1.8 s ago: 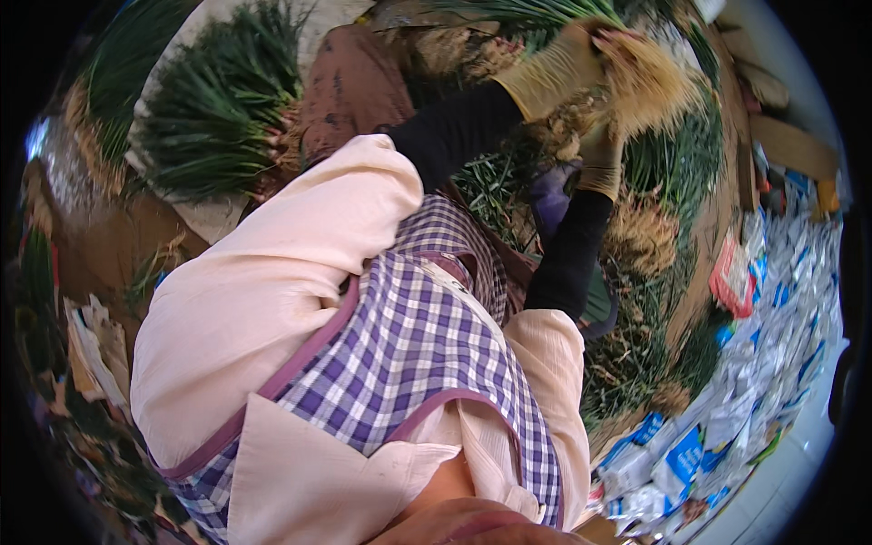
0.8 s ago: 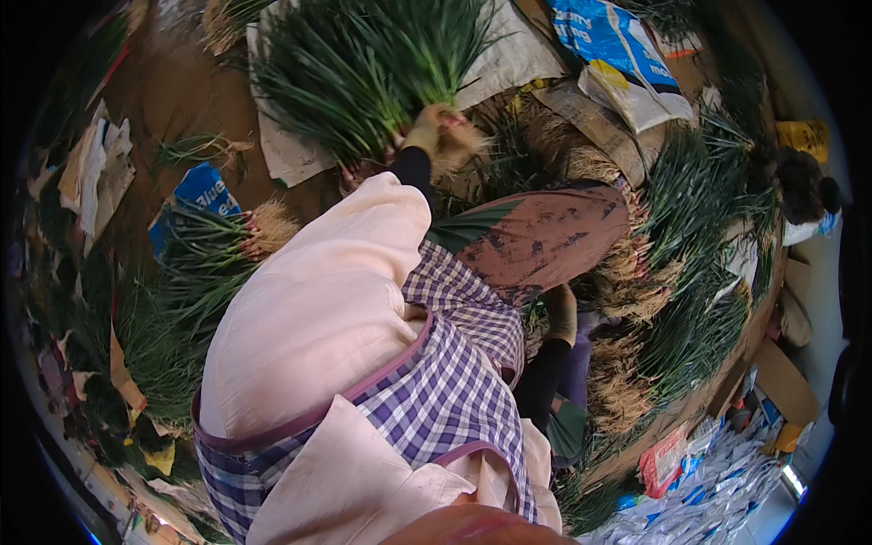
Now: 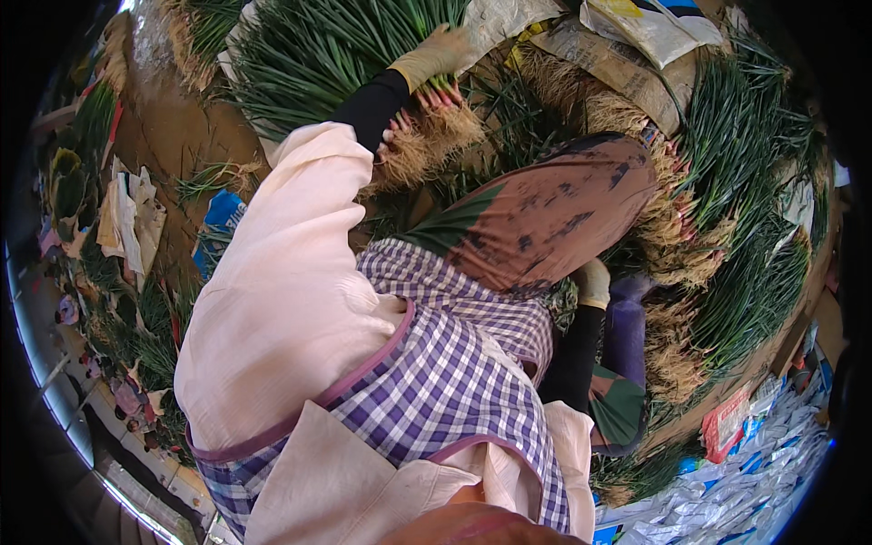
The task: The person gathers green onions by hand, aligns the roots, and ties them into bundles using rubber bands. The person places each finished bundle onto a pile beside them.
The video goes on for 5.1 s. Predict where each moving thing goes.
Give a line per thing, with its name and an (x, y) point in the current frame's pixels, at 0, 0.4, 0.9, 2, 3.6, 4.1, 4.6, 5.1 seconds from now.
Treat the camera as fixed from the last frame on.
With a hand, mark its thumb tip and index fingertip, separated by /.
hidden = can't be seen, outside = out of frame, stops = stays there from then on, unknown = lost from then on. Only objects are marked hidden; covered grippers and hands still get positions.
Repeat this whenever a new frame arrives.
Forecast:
bunch of green onions with pink bulbs: hidden hidden hidden (725, 205) (654, 189) (650, 150) (649, 158) (685, 158)
left hand: (468, 56)/(468, 46) (435, 77)/(437, 69) (439, 75)/(440, 57) (709, 223)/(691, 200) (632, 196)/(636, 214) (658, 177)/(658, 185) (653, 194)/(648, 198) (685, 196)/(686, 198)
right hand: (568, 259)/(574, 254) (497, 107)/(502, 93) (536, 78)/(532, 74) (694, 222)/(684, 227) (647, 199)/(635, 200) (690, 195)/(692, 196) (583, 259)/(588, 258) (742, 314)/(737, 305)

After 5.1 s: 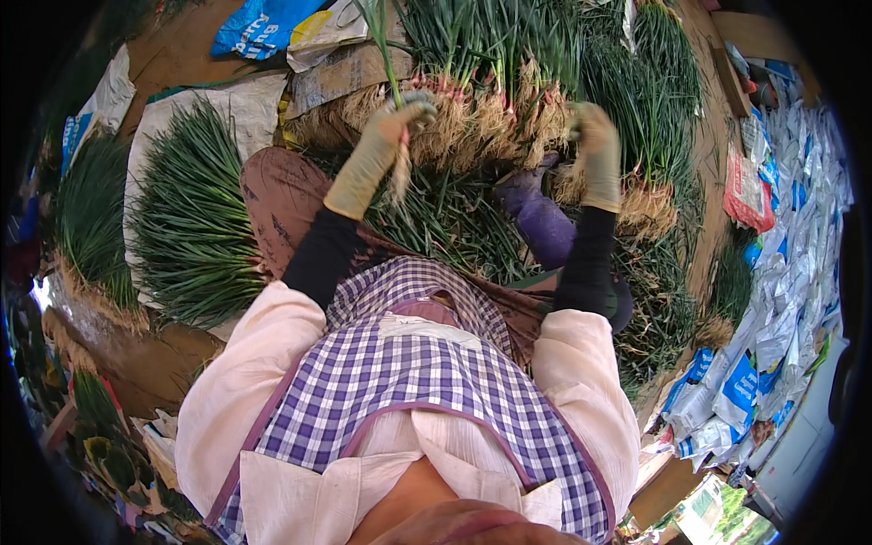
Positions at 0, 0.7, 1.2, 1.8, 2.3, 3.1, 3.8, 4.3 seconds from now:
bunch of green onions with pink bulbs: (392, 84) (401, 79) (405, 110) (416, 106) (417, 124) (410, 133) (406, 136) (400, 142)
left hand: (423, 103)/(431, 101) (417, 97)/(420, 101) (416, 138)/(424, 134) (430, 131)/(427, 132) (432, 151)/(429, 149) (425, 169)/(422, 165) (424, 166)/(417, 162) (414, 176)/(420, 180)
right hand: (575, 106)/(566, 106) (456, 94)/(450, 95) (422, 163)/(424, 163) (422, 155)/(430, 151) (444, 128)/(459, 124) (432, 173)/(433, 170) (440, 143)/(429, 143) (417, 145)/(415, 151)

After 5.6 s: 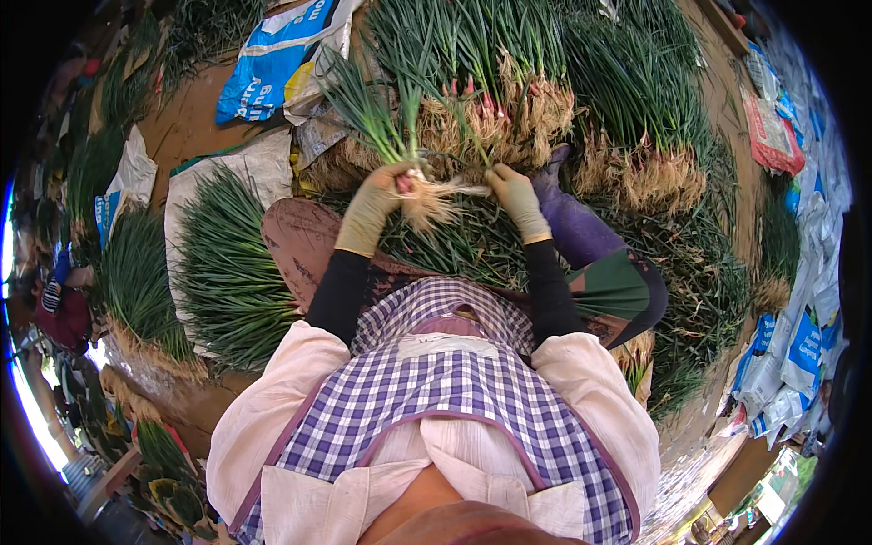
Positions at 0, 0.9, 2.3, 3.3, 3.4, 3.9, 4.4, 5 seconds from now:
bunch of green onions with pink bulbs: (395, 139) (414, 125) (421, 141) (365, 122) (377, 120) (389, 152) (348, 146) (344, 132)
left hand: (406, 159)/(415, 158) (436, 143)/(437, 151) (439, 173)/(445, 172) (400, 140)/(407, 140) (411, 143)/(415, 149) (412, 175)/(420, 172) (362, 179)/(374, 165) (369, 167)/(375, 142)
right hand: (488, 179)/(490, 178) (465, 176)/(467, 168) (449, 142)/(438, 145) (440, 111)/(454, 112) (430, 145)/(441, 139) (421, 145)/(412, 151) (469, 196)/(480, 186) (634, 96)/(630, 96)

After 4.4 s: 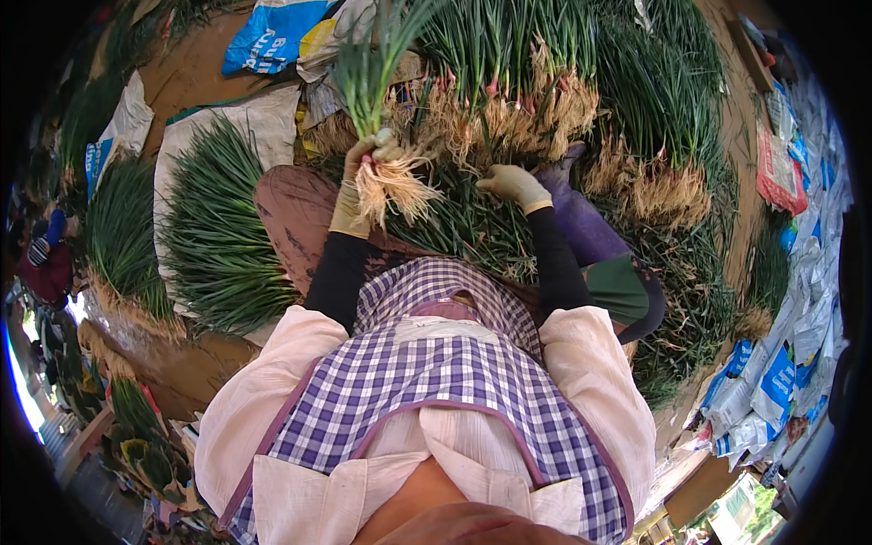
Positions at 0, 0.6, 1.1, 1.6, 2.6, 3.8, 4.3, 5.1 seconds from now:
bunch of green onions with pink bulbs: (368, 109) (365, 94) (393, 103) (407, 101) (422, 104) (414, 124) (381, 138) (419, 127)
left hand: (378, 146)/(393, 132) (387, 134)/(397, 108) (404, 137)/(419, 120) (430, 128)/(439, 115) (453, 138)/(463, 132) (431, 147)/(442, 143) (395, 172)/(408, 174) (446, 152)/(451, 166)
right hand: (479, 177)/(492, 169) (665, 111)/(661, 111) (540, 45)/(549, 43) (553, 42)/(557, 45) (715, 138)/(700, 135) (460, 104)/(466, 106) (446, 158)/(442, 155) (450, 119)/(441, 124)

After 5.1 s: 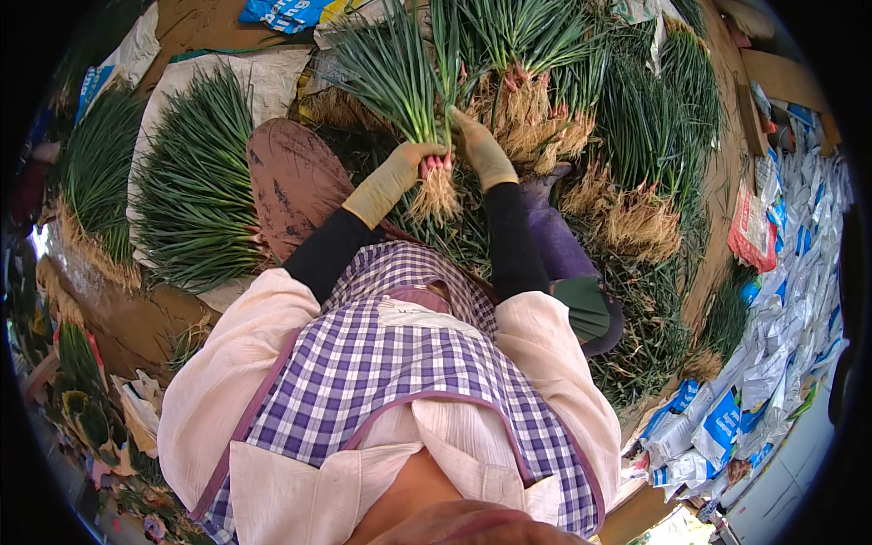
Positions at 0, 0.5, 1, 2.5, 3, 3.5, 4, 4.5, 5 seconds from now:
bunch of green onions with pink bulbs: (420, 114) (424, 127) (385, 107) (431, 109) (441, 109) (428, 113) (448, 118) (423, 100) (453, 110)
left hand: (440, 143)/(442, 158) (429, 169)/(441, 161) (402, 141)/(412, 127) (453, 135)/(456, 143) (462, 136)/(468, 141) (449, 143)/(453, 151) (468, 147)/(473, 153) (445, 129)/(458, 125) (467, 135)/(470, 142)
right hand: (452, 113)/(441, 116) (445, 165)/(439, 161) (542, 77)/(540, 75) (511, 120)/(509, 118) (496, 134)/(495, 128) (466, 149)/(492, 118) (497, 151)/(497, 145) (612, 149)/(607, 147) (534, 163)/(526, 153)

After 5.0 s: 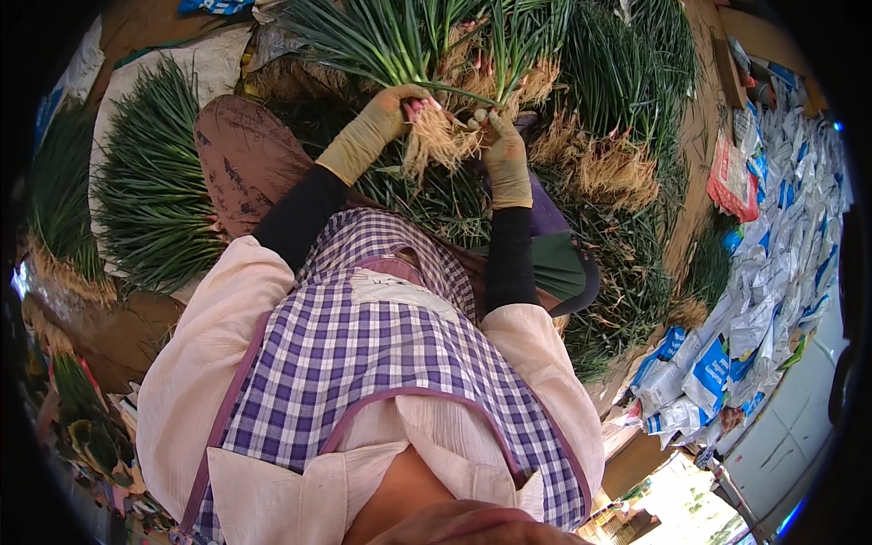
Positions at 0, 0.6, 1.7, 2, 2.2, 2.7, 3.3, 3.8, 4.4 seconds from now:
bunch of green onions with pink bulbs: (403, 65) (356, 89) (412, 68) (384, 81) (380, 89) (377, 97) (298, 41) (368, 77) (349, 84)
left hand: (421, 90)/(424, 97) (372, 115)/(383, 114) (421, 100)/(427, 102) (385, 114)/(394, 106) (384, 126)/(392, 119) (385, 143)/(390, 142) (325, 64)/(331, 60) (372, 107)/(381, 101) (361, 114)/(371, 108)
right hand: (495, 114)/(486, 104) (408, 81)/(405, 94) (429, 135)/(433, 121) (418, 93)/(399, 91) (413, 85)/(410, 85) (451, 103)/(443, 102) (448, 160)/(447, 155) (407, 120)/(412, 108) (457, 104)/(465, 107)

